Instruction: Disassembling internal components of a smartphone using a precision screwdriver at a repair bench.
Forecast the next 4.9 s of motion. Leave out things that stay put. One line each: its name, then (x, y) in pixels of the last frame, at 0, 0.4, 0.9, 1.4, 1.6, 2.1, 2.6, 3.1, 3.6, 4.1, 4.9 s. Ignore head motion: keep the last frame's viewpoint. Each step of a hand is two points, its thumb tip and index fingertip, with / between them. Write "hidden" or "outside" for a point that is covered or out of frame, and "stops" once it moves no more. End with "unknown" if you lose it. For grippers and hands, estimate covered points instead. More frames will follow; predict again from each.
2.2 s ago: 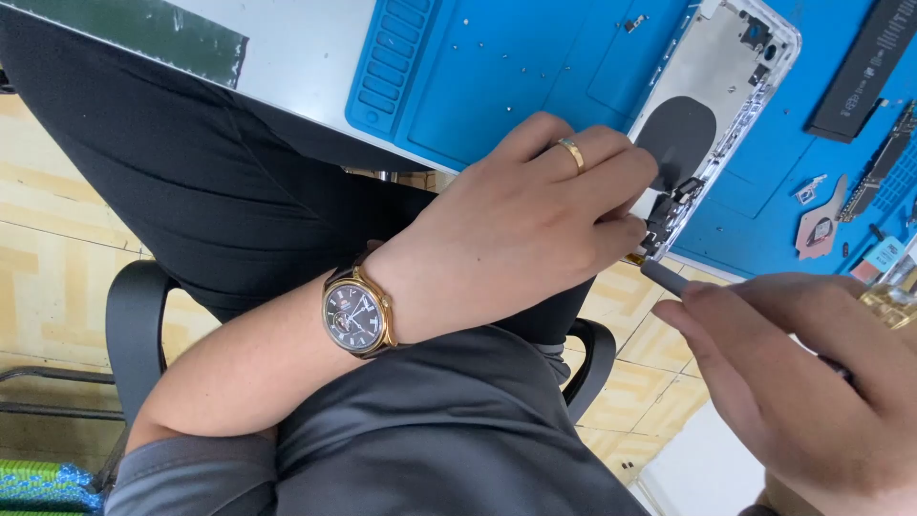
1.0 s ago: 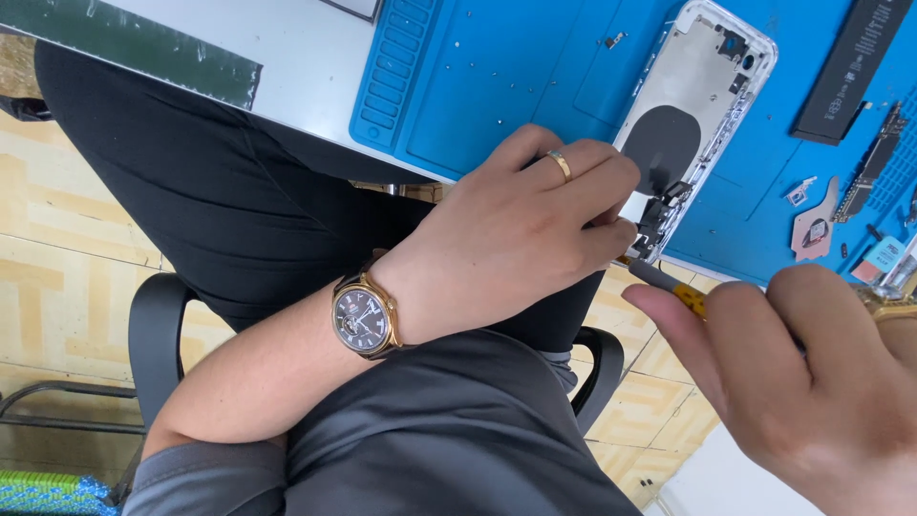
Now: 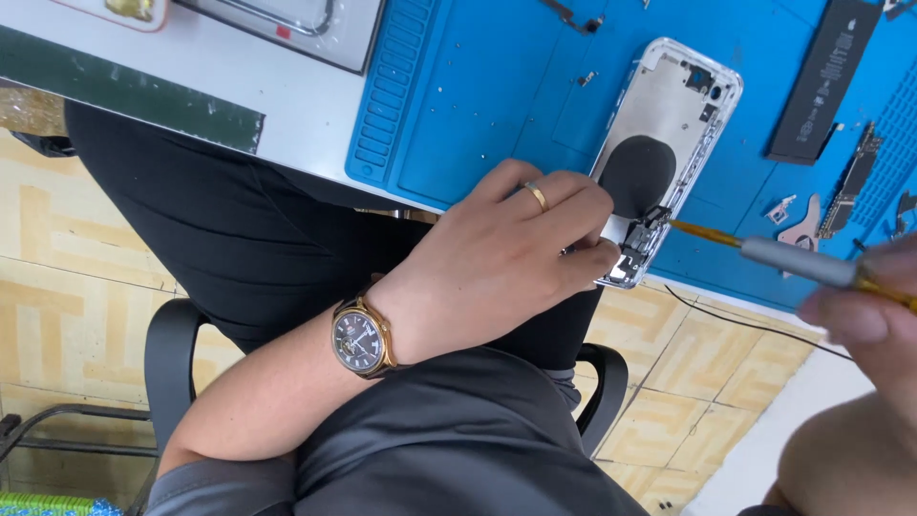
grey and gold precision screwdriver: (845, 275) (624, 183) (641, 180) (762, 286) (764, 288) (767, 285) (769, 291) (762, 293) (797, 325) (801, 317) (818, 319)
open white smartphone housing: (653, 161) (656, 123) (661, 103) (662, 146) (665, 146) (668, 144) (664, 144) (663, 146) (663, 149) (668, 146) (660, 143)
left hand: (588, 232)/(582, 251) (599, 252)/(594, 248) (601, 250)/(601, 247) (618, 247)/(616, 243) (624, 262)/(618, 243) (621, 238)/(623, 241) (612, 230)/(621, 237) (615, 233)/(618, 236) (613, 224)/(617, 237) (623, 223)/(650, 230) (645, 231)/(657, 231)
right hand: (830, 297)/(826, 284) (587, 187)/(608, 152) (602, 185)/(630, 147) (782, 282)/(762, 264) (773, 284)/(759, 266) (784, 280)/(757, 260) (783, 293)/(768, 269) (772, 294)/(764, 270) (817, 338)/(820, 316) (805, 327)/(804, 305) (847, 336)/(834, 312)

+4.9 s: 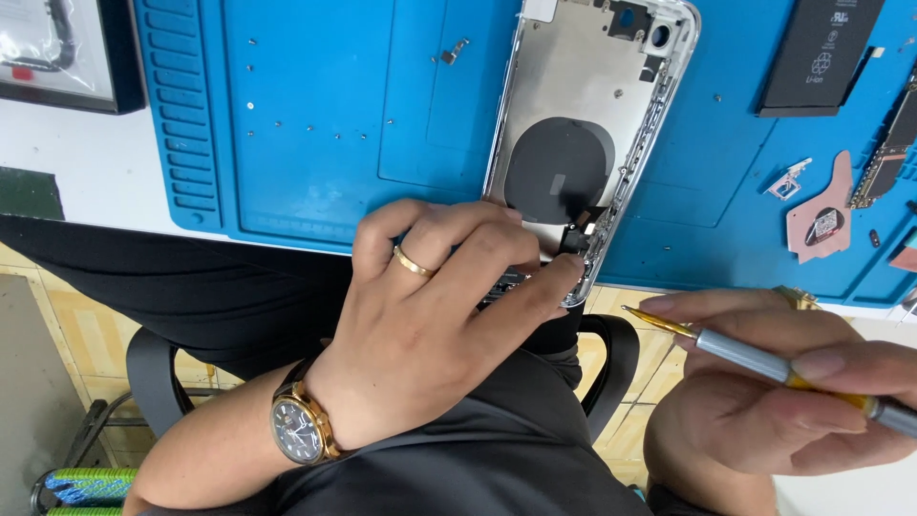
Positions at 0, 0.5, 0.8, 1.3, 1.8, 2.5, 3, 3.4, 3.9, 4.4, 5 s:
grey and gold precision screwdriver: (795, 376) (881, 437) (890, 433) (809, 388) (675, 403) (653, 410) (642, 353) (619, 344) (656, 340) (855, 350) (838, 340)
open white smartphone housing: (573, 143) (574, 149) (577, 147) (585, 148) (580, 148) (562, 159) (566, 169) (563, 171) (568, 166) (574, 164) (575, 160)
left hand: (564, 262)/(573, 267) (575, 290)/(567, 267) (574, 290)/(571, 265) (581, 286)/(569, 263) (551, 257)/(565, 257) (537, 259)/(549, 272) (561, 291)/(542, 287) (559, 296)/(538, 292) (558, 298)/(547, 288) (570, 301)/(566, 283) (583, 305)/(577, 272)
right hand: (828, 411)/(822, 362) outside/(867, 402) outside/(900, 414) (822, 415)/(830, 373) (642, 400)/(684, 367) (589, 400)/(629, 371) (596, 395)/(670, 369) (596, 365)/(672, 369) (598, 368)/(679, 374) (894, 389)/(872, 330) (819, 342)/(827, 303)

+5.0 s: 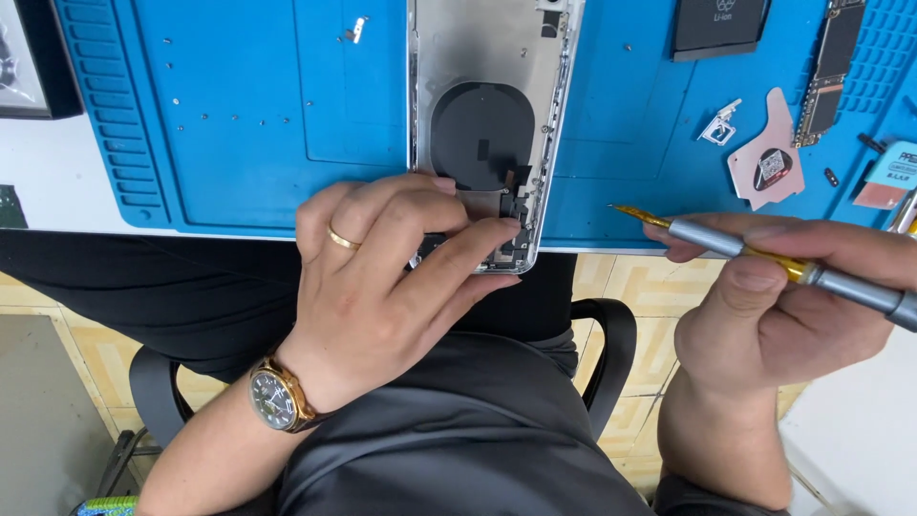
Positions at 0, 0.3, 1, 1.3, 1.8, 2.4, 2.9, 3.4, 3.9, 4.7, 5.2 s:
grey and gold precision screwdriver: (767, 259) (751, 295) (642, 327) (638, 332) (625, 342) (613, 306) (603, 326) (615, 315) (608, 305) (622, 312) (661, 303)
open white smartphone housing: (487, 112) (489, 113) (481, 111) (474, 114) (459, 126) (459, 122) (466, 119) (456, 113) (439, 128) (447, 124) (459, 123)
left hand: (519, 256)/(504, 221) (519, 251)/(498, 224) (503, 247)/(488, 223) (493, 245)/(485, 224) (460, 218)/(466, 237) (462, 220)/(457, 235) (487, 269)/(481, 230) (450, 210)/(461, 227) (447, 231)/(448, 235) (455, 224)/(459, 237) (454, 222)/(464, 237)
right hand: (742, 261)/(758, 227) (748, 312)/(755, 270) (607, 333)/(640, 296) (596, 340)/(631, 303) (602, 376)/(588, 308) (598, 366)/(637, 314) (551, 382)/(615, 326) (584, 358)/(658, 334) (587, 353)/(642, 309) (575, 344)/(667, 344) (616, 340)/(675, 310)

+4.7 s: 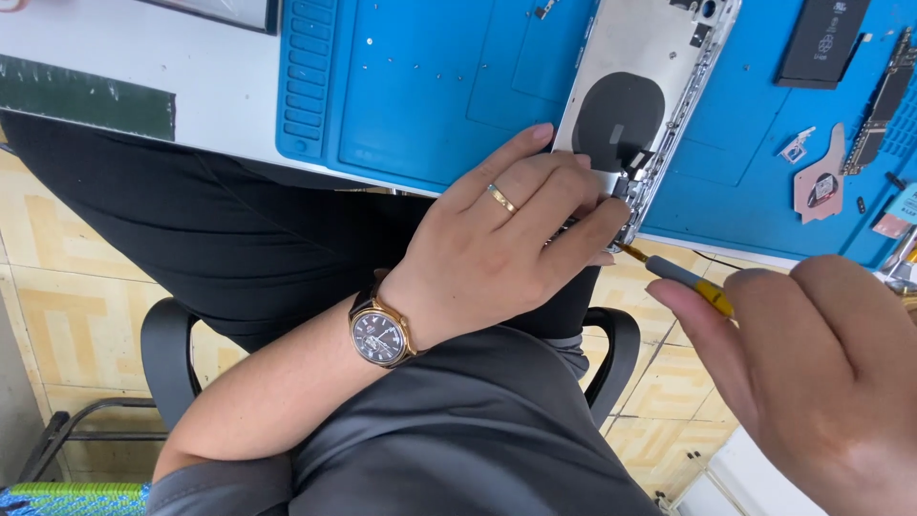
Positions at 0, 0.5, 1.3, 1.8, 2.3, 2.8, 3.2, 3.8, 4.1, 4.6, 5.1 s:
grey and gold precision screwdriver: (716, 297) (740, 294) (662, 308) (670, 303) (665, 307) (668, 301) (670, 303) (665, 318) (611, 308) (628, 319) (684, 373)
left hand: (609, 195)/(616, 206) (605, 193)/(621, 207) (589, 217)/(599, 195) (587, 217)/(601, 196) (579, 223)/(587, 208) (567, 214)/(576, 202) (567, 211)/(581, 202) (545, 238)/(530, 221) (546, 239)/(536, 218) (516, 227)/(501, 180) outside
right hand: (666, 323)/(758, 326) (697, 325)/(750, 302) (595, 269)/(628, 216) (601, 263)/(637, 210) (602, 267)/(630, 219) (598, 272)/(631, 218) (602, 259)/(634, 212) (593, 265)/(621, 229) (572, 267)/(573, 220) (587, 275)/(589, 226) (629, 312)/(636, 275)

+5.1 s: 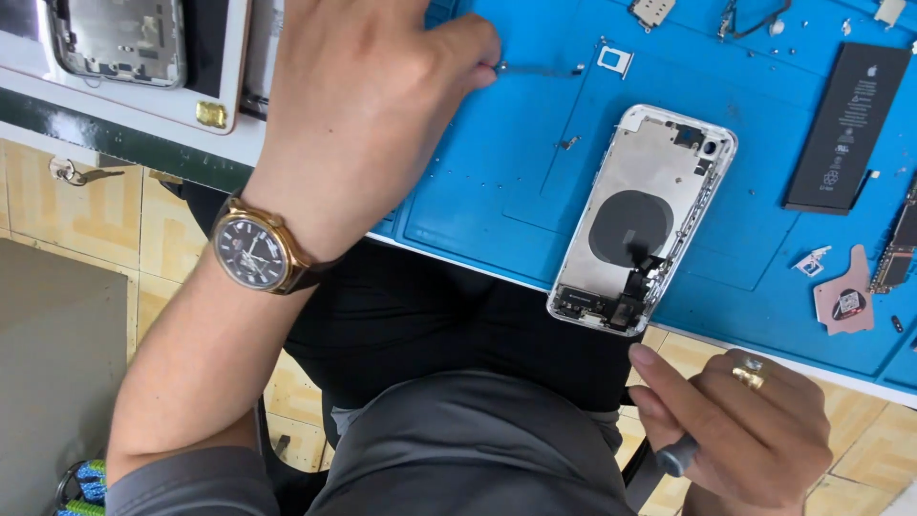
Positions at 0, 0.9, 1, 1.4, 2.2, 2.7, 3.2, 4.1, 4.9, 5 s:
grey and gold precision screwdriver: (678, 454) (708, 466) (696, 453) (687, 434) (786, 437) (701, 409) (677, 407) (668, 396) (678, 384) (682, 383)
thin black flex cable with metal bracket: (530, 69) (601, 388) (596, 381) (590, 359) (610, 330) (603, 330) (585, 327) (585, 324) stops
left hand: (486, 49)/(456, 62) (572, 364)/(580, 353) (569, 355)/(578, 345) (579, 324)/(568, 319) (585, 308)/(570, 296) (588, 311)/(578, 303) (571, 307)/(554, 295) (568, 296)/(548, 295) (575, 293)/(550, 292) (568, 289)/(550, 292)
right hand: (632, 389)/(641, 356) (629, 404)/(655, 393) (624, 394)/(639, 384) (632, 366)/(642, 358) (809, 460)/(780, 426) (645, 429)/(688, 383) (629, 425)/(662, 378) (623, 419)/(650, 362) (639, 387)/(661, 346) (646, 380)/(669, 343)

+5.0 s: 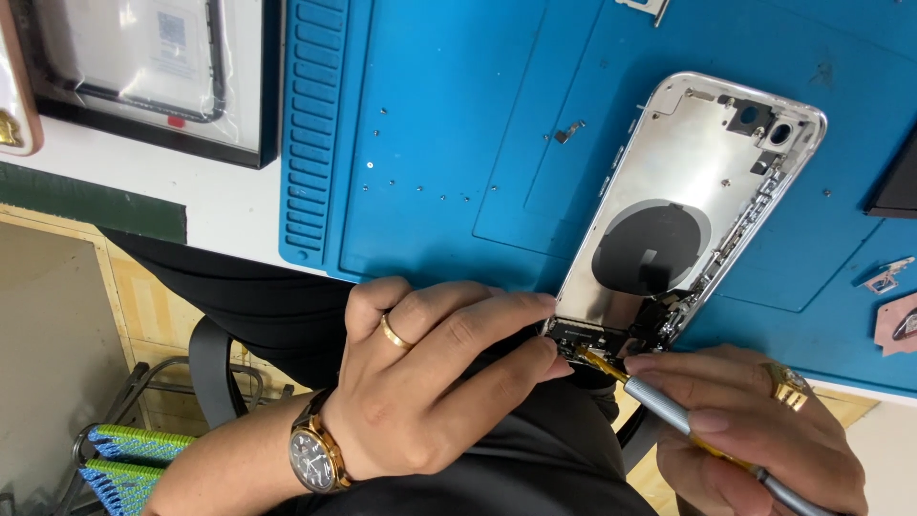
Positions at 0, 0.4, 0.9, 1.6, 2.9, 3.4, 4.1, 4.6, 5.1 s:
grey and gold precision screwdriver: (708, 441) (708, 443) (713, 442) (711, 439) (705, 442) (702, 444) (699, 443) (718, 438) (785, 452)
thin black flex cable with metal bracket: (587, 358) (583, 355) (580, 350) (579, 346) (579, 344) (578, 344) (582, 346) (585, 352) (610, 354)
left hand: (567, 354)/(542, 352) (568, 355)/(539, 353) (567, 348)/(538, 352) (565, 344)/(539, 348) (565, 340)/(537, 347) (572, 349)/(540, 346) (571, 310)/(579, 290) (564, 324)/(579, 296) (572, 355)/(583, 334)
right hand: (661, 422)/(696, 397) (655, 447)/(688, 401) (664, 471)/(688, 399) (653, 443)/(691, 396) (648, 465)/(687, 400) (642, 467)/(681, 404) (647, 466)/(682, 400) (667, 436)/(702, 397) (830, 503)/(784, 410)

